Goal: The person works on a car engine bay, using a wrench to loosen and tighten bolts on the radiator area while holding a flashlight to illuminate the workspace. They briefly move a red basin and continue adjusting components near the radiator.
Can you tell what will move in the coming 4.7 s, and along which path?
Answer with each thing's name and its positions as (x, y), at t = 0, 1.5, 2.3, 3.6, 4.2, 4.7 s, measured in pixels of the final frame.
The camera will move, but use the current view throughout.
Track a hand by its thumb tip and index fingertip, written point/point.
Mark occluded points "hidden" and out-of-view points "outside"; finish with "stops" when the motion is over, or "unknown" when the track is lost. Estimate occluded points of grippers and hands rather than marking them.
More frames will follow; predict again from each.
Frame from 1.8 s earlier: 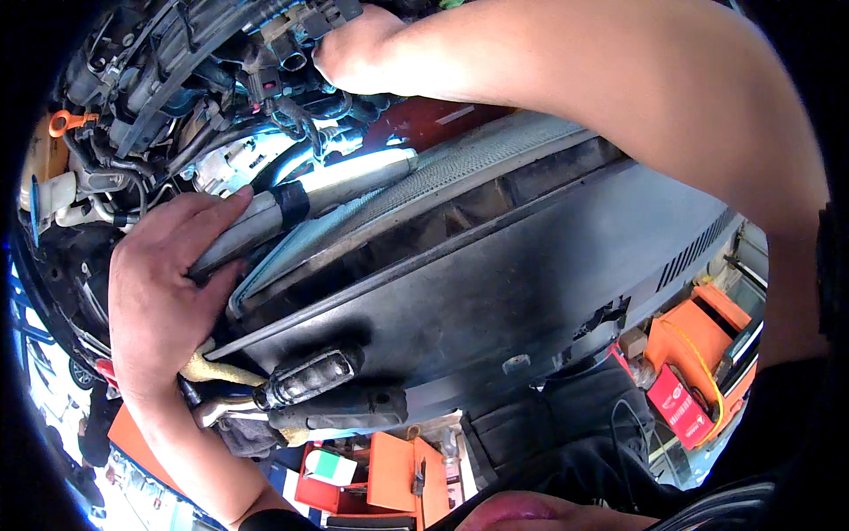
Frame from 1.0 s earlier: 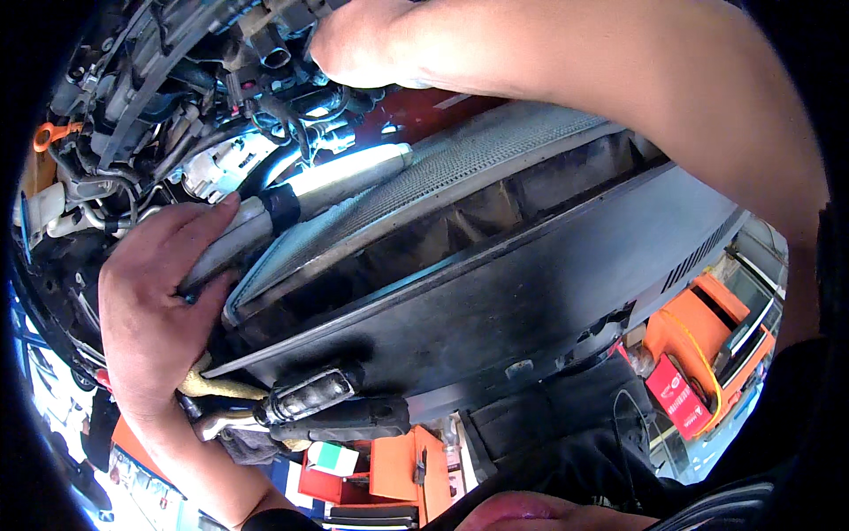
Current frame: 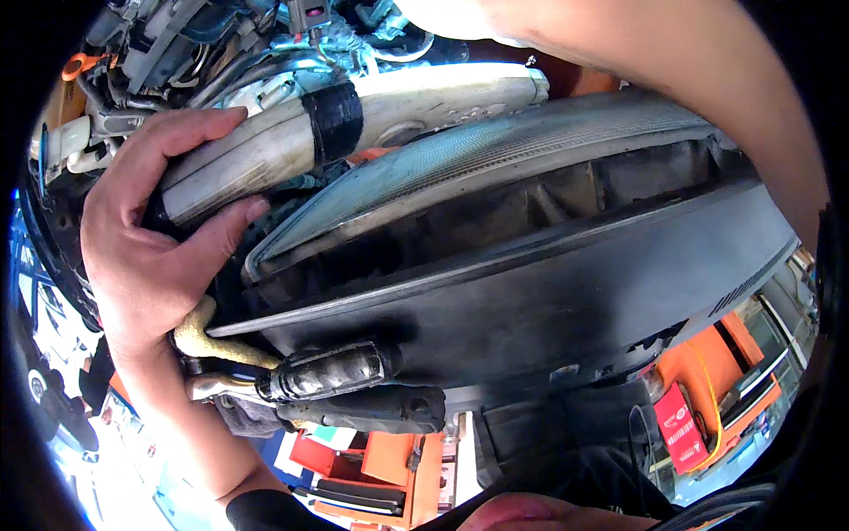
white LED work light with black tape band: (337, 122) (336, 142) (335, 143) (337, 142) (343, 148) (343, 138)
silver metal support bracket: hidden hidden hidden hidden (601, 13) (632, 30)
left hand: (228, 213)/(221, 126) (238, 220)/(231, 138) (241, 220)/(232, 140) (244, 222)/(241, 142) (252, 227)/(246, 143) (250, 220)/(242, 132)
right hand: outside (425, 24)/(436, 36) (407, 41)/(423, 30) outside/(431, 4) outside unknown

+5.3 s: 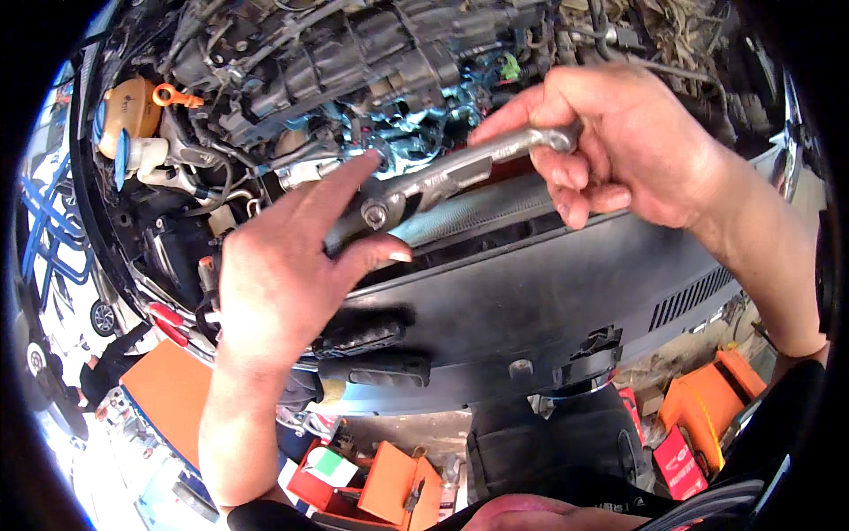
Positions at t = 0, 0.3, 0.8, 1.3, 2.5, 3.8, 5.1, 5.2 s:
silver metal support bracket: (467, 165) (450, 183) (429, 228) (438, 247) (434, 230) (451, 224) (427, 236) (422, 238)
left hand: (391, 251)/(364, 161) (366, 214)/(353, 179) (352, 226)/(350, 191) (348, 235)/(354, 192) (354, 227)/(352, 188) (349, 228)/(348, 195) stops
right hand: (546, 100)/(495, 136) (526, 124)/(498, 153) (495, 172)/(456, 133) (500, 164)/(453, 118) (430, 106)/(422, 86) (406, 111)/(417, 106) (494, 158)/(450, 121) (492, 161)/(446, 127)

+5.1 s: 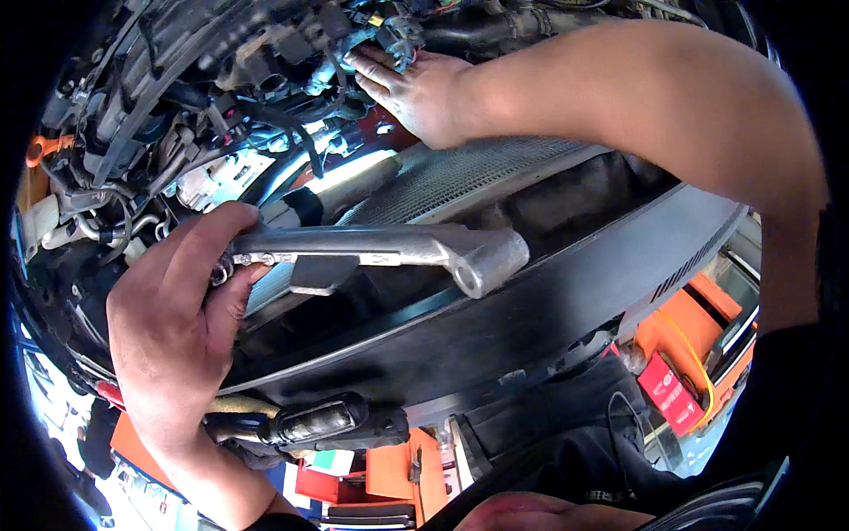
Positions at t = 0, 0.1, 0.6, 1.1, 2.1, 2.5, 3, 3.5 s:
silver metal support bracket: (356, 247) (349, 250) (343, 249) (362, 242) (366, 250) (379, 240) (382, 236) (375, 223)
right hand: (424, 113)/(364, 77) (422, 116)/(360, 86) (312, 92)/(304, 77) (305, 85)/(302, 78) (305, 92)/(301, 89) (344, 96)/(344, 89) (330, 78)/(330, 73) (338, 68)/(337, 64)

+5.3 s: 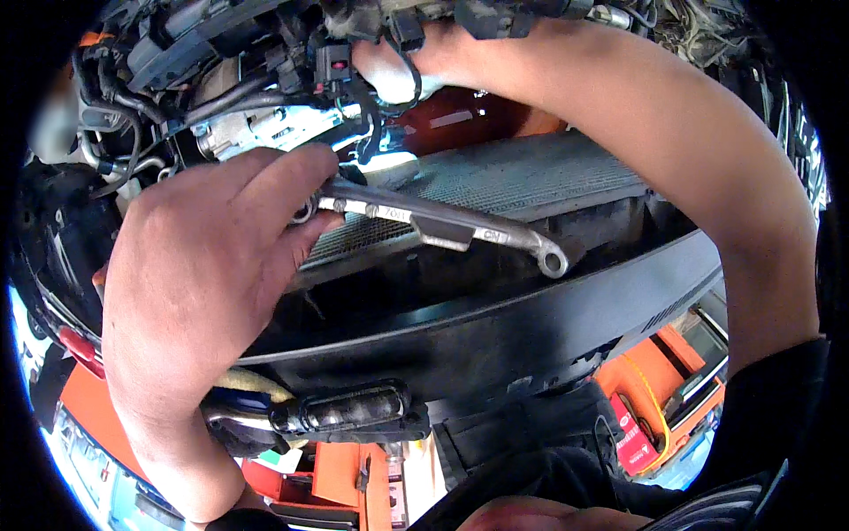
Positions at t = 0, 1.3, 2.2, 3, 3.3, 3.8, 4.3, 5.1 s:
white LED work light with black tape band: (353, 173) (353, 173) (343, 192) (349, 184) (344, 186) (344, 187) (286, 204) (67, 256)
silver metal support bracket: (440, 219) (404, 215) (464, 125) (454, 51) (431, 68) (394, 51) hidden hidden
left hand: (304, 220)/(311, 169) (291, 213)/(304, 163) (298, 206)/(301, 151) (307, 206)/(303, 168) (304, 207)/(302, 173) (297, 206)/(297, 173) (211, 263)/(182, 188) (77, 378)/(71, 276)
right hand: (379, 71)/(375, 62) (607, 118)/(568, 117) (605, 82)/(554, 70) (480, 61)/(479, 70) (422, 48)/(421, 63) (426, 68)/(427, 65) (431, 81)/(433, 83) (411, 50)/(411, 41)

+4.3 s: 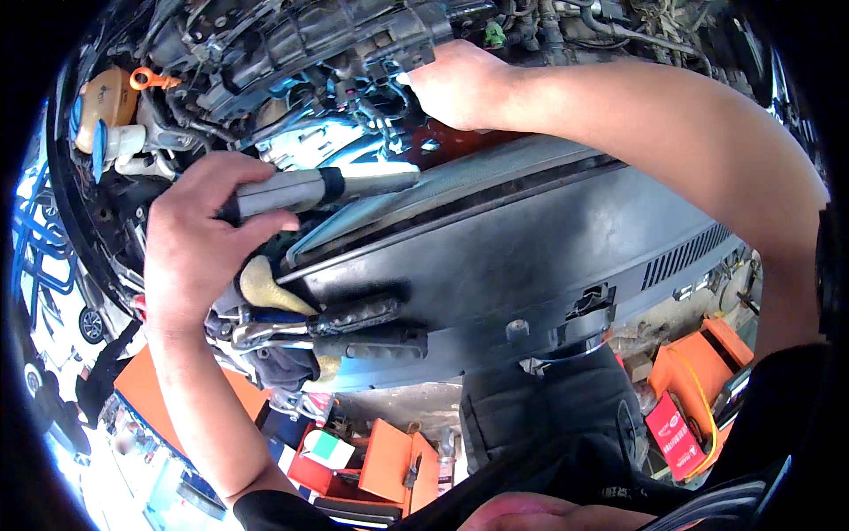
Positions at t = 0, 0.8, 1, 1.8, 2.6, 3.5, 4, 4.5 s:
white LED work light with black tape band: (329, 185) (160, 227) (229, 210) (281, 194) stops
left hand: (277, 220)/(259, 173) (156, 306)/(158, 244) (203, 279)/(180, 216) (227, 250)/(218, 196) (224, 249)/(219, 194) (219, 250)/(216, 198) (214, 247)/(214, 197) (207, 248)/(206, 198)
right hand: (433, 92)/(438, 93) (417, 71)/(418, 63) (439, 77)/(430, 60) (468, 59)/(443, 35) (441, 63)/(437, 50) (425, 36)/(431, 60) (406, 20)/(408, 46) (415, 21)/(411, 42)

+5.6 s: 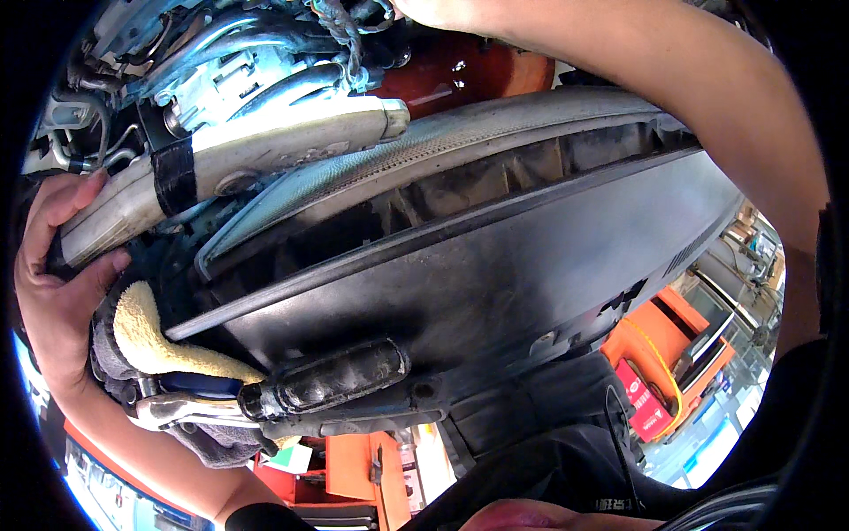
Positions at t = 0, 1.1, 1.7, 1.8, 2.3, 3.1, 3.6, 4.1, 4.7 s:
right hand: outside outside outside (375, 13)/(382, 14) outside outside outside outside (371, 5)/(374, 10)

